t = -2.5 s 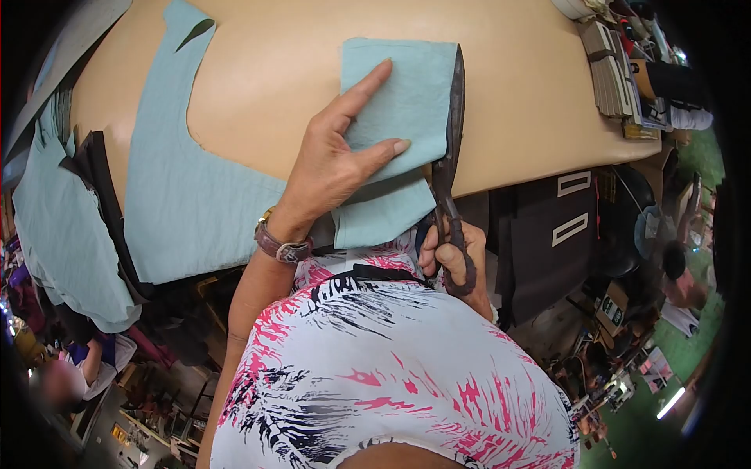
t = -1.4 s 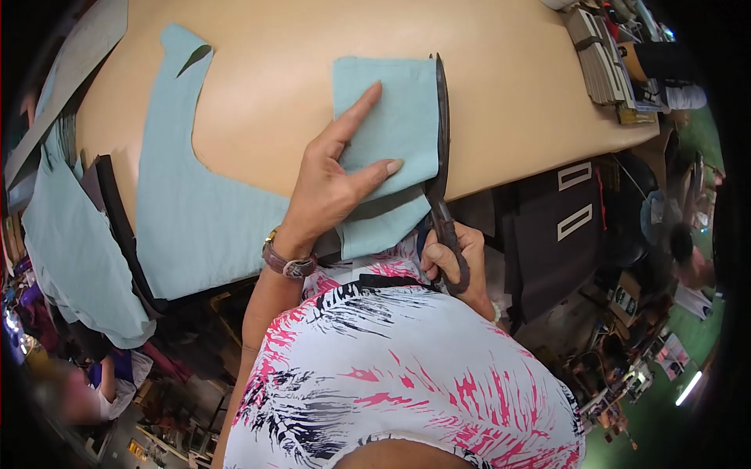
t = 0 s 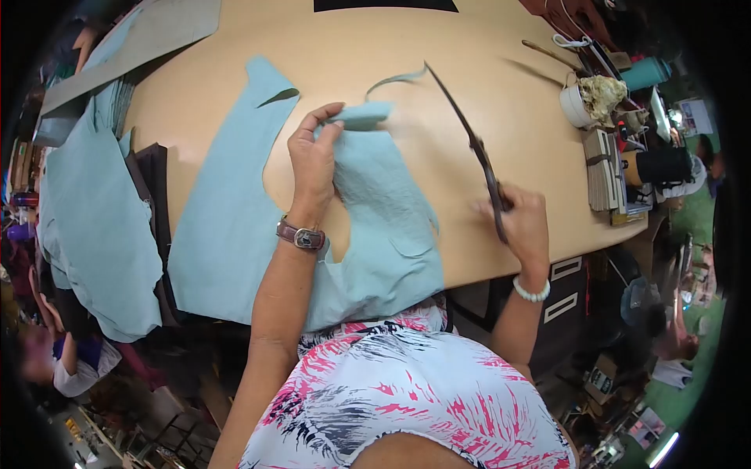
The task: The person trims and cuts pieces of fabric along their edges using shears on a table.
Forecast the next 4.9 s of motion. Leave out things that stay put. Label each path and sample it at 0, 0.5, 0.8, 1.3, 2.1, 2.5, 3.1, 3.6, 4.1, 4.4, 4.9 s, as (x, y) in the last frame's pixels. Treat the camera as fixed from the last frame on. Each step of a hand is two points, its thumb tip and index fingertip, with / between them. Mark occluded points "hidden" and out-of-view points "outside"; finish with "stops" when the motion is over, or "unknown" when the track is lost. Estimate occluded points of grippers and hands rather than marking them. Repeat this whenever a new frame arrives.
large black tailor's shears: (482, 158) (513, 186) (505, 161) stops
light blue U-shaped fabric panel: (264, 264) (262, 249) (258, 246) (267, 244) (296, 258) (308, 237) (254, 198) (271, 198) (271, 198) (271, 198) (243, 208)
pile of light blue fabric pieces: (100, 223) (100, 223) (100, 223) (100, 223) (100, 223) (100, 223) (91, 230) (71, 191) (112, 170) (108, 181) (108, 181)
long thin blue fabric strip: (393, 80) (405, 156) (405, 156) (482, 156) (579, 173) stops
left hand: (339, 124)/(339, 106) (335, 128)/(315, 92) (340, 134)/(319, 97) (340, 132)/(318, 96) (304, 161)/(273, 108) (242, 191)/(241, 177) (106, 250)/(84, 270) unknown
right hand: (477, 204)/(498, 208) (508, 233)/(527, 239) (470, 167)/(476, 135) (493, 120)/(487, 111) (332, 161)/(343, 118) (405, 135)/(419, 123) (434, 183)/(460, 159) (437, 184)/(462, 161) (444, 180)/(470, 156) (506, 195)/(515, 179) (487, 203)/(497, 182)

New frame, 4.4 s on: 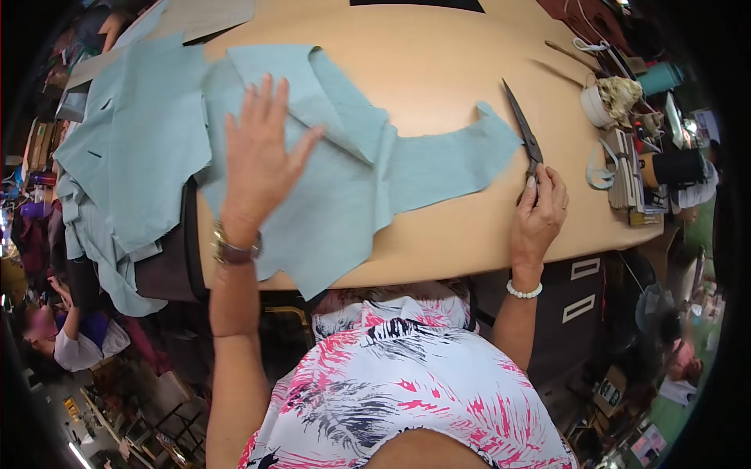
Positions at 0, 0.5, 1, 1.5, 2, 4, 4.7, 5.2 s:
large black tailor's shears: (532, 148) (533, 151) (536, 184) (533, 285) (506, 297) (507, 291) (506, 280) (504, 275)
light blue U-shaped fabric panel: (323, 182) (274, 185) (332, 215) (338, 205) (332, 202) hidden (339, 213) (338, 214)
left hand: (315, 128)/(283, 78) (246, 212)/(238, 175) (482, 213)/(493, 186) (496, 200)/(509, 183) (466, 222)/(481, 207) unknown
right hand: (533, 182)/(541, 167) (515, 189)/(524, 168) (533, 222)/(542, 210) (519, 326)/(531, 326) (496, 353)/(508, 351) (492, 336)/(508, 336) (498, 329)/(508, 327) (495, 320)/(506, 320)

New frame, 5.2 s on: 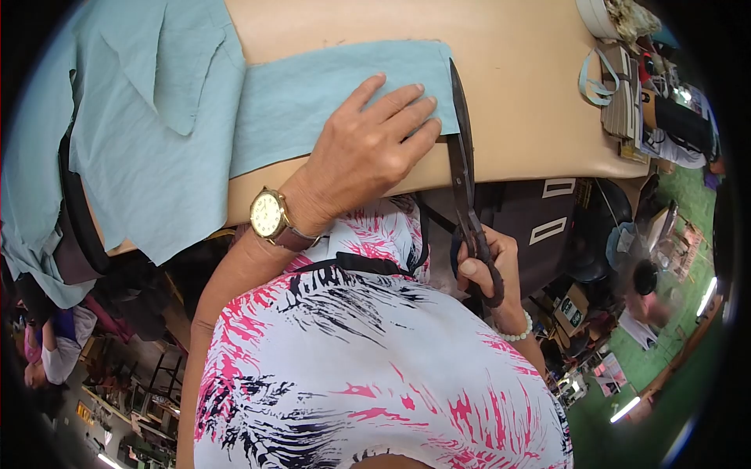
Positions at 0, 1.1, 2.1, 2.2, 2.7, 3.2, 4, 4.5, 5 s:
large black tailor's shears: (465, 197) (464, 199) (464, 185) (464, 186) (463, 185) (531, 148) (553, 53) stops
light blue U-shaped fabric panel: (194, 131) (193, 133) (197, 124) (199, 121) (195, 121) (189, 107) (166, 90) stops
short blue fabric scrap: hidden hidden hidden hidden hidden (461, 29) (466, 36) (569, 75) (580, 97)
left hand: (417, 136)/(431, 124) (413, 140)/(428, 127) (417, 152)/(436, 140) (418, 154)/(437, 142) (419, 155)/(439, 145) (412, 151)/(435, 135) (388, 153)/(394, 92) (385, 159)/(391, 92) (79, 141)/(60, 114)
right hand: (450, 263)/(465, 259) (449, 265)/(464, 261) (448, 251)/(469, 256) (448, 251)/(470, 257) (448, 250)/(470, 261) (514, 197)/(525, 208) (464, 26)/(471, 29) (599, 62)/(599, 58) outside

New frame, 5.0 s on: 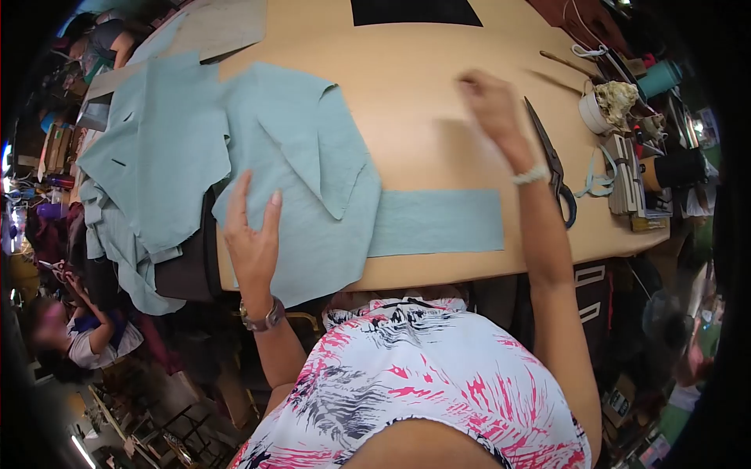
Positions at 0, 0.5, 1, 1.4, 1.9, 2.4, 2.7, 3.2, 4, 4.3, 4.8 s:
large black tailor's shears: (554, 166) (554, 166) (554, 166) (553, 166) (553, 166) (578, 196) (509, 256) (463, 291) (438, 280) stops
light blue U-shaped fabric panel: (311, 188) (310, 185) (310, 180) (303, 109) (283, 100) (314, 95) (288, 141) (282, 155) (299, 183) (304, 188) (307, 189)
left hand: (275, 200)/(250, 173) (250, 220)/(248, 210) (248, 179)/(248, 168) (258, 75)/(255, 57) (343, 99)/(329, 74) (339, 210)/(327, 167) (380, 268)/(377, 237) (380, 247)/(386, 225) (382, 256)/(386, 241) stops
right hand: (467, 86)/(461, 79) (361, 48)/(359, 52) (335, 95)/(333, 78) (509, 75)/(512, 54) (548, 209)/(556, 192) (563, 219)/(565, 220) (497, 289)/(511, 295) (466, 338)/(482, 336) (433, 334)/(456, 319) stops

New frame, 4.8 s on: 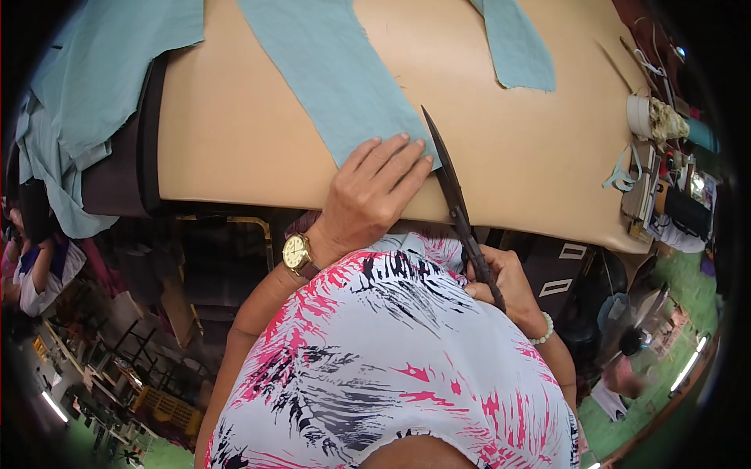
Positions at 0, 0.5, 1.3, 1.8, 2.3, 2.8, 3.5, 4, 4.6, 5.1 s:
large black tailor's shears: (459, 217) (461, 221) (462, 221) (452, 212) (449, 210) (450, 212) (450, 211) (445, 212) (438, 207) (436, 206)
light blue U-shaped fabric panel: (323, 53) (322, 57) (321, 64) (318, 67) (319, 70) (321, 73) (320, 73) (313, 77) (310, 82) (312, 87)
right hand: (456, 293)/(476, 280) (458, 293)/(481, 286) (462, 293)/(480, 282) (453, 284)/(470, 270) (449, 281)/(468, 269) (450, 282)/(470, 273) (449, 280)/(475, 277) (447, 284)/(466, 271) (438, 276)/(461, 266) (436, 274)/(458, 266)

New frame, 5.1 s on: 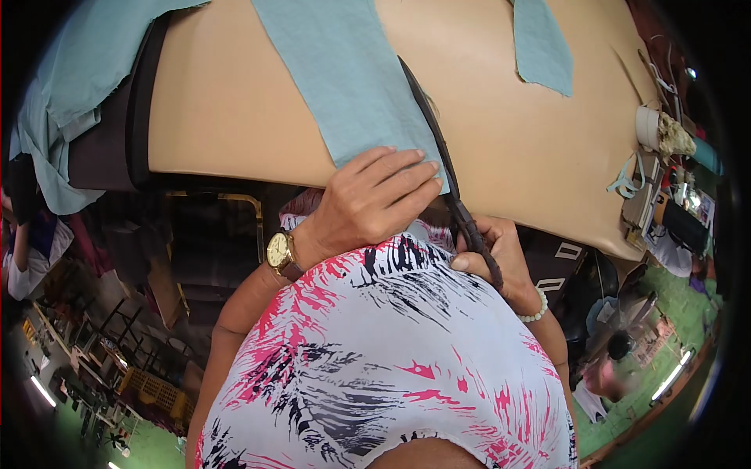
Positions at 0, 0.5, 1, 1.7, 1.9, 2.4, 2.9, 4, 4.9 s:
large black tailor's shears: (451, 193) (452, 194) (453, 197) (448, 186) (446, 187) (446, 187) (446, 189) (443, 177) (459, 192)
light blue U-shaped fabric panel: (331, 53) (331, 53) (331, 53) (328, 60) (328, 61) (328, 62) (328, 59) (323, 49) (341, 13)
left hand: (413, 189)/(431, 181) (414, 190)/(430, 182) (415, 192)/(425, 185) (413, 216)/(428, 201) unknown
right hand: (445, 264)/(466, 257) (446, 264)/(470, 260) (446, 263)/(472, 262) (440, 256)/(462, 248) (438, 254)/(459, 247) (436, 253)/(460, 250) (439, 262)/(459, 254) (433, 236)/(452, 241) (462, 268)/(478, 264)

